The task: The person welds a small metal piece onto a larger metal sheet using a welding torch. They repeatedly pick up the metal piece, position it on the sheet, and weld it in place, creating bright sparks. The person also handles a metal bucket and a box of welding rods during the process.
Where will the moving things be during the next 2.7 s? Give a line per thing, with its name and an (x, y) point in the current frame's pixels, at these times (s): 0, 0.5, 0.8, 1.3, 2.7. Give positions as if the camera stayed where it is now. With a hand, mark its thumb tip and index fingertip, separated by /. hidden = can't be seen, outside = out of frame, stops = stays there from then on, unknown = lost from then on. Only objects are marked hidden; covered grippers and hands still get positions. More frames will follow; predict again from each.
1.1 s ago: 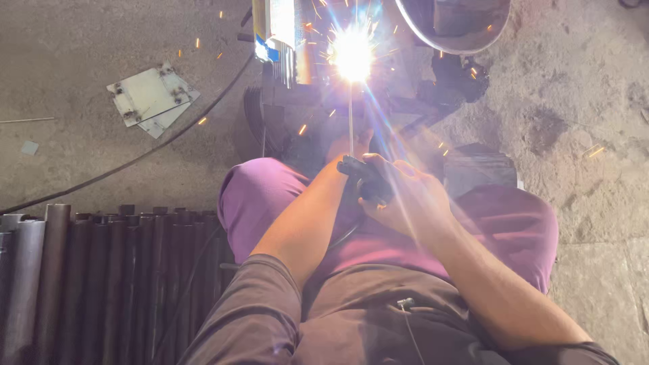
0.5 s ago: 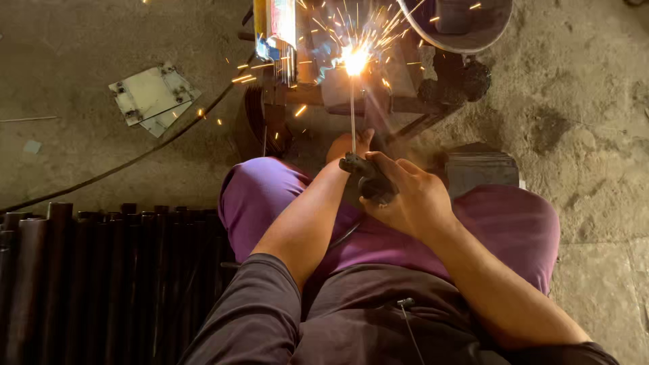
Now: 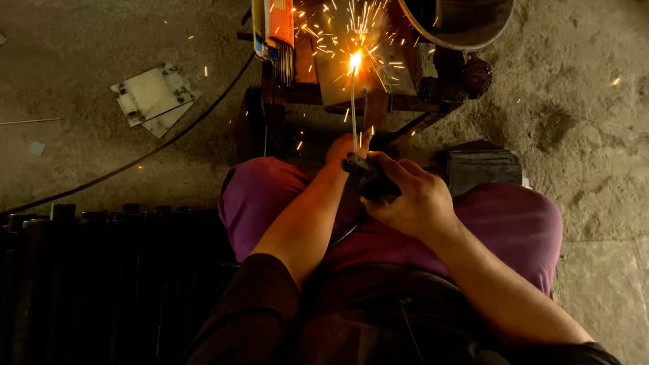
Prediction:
black welding electrode holder with rod: (368, 176) (368, 191) stops
right hand: (365, 200)/(372, 154) (368, 213)/(367, 170) stops

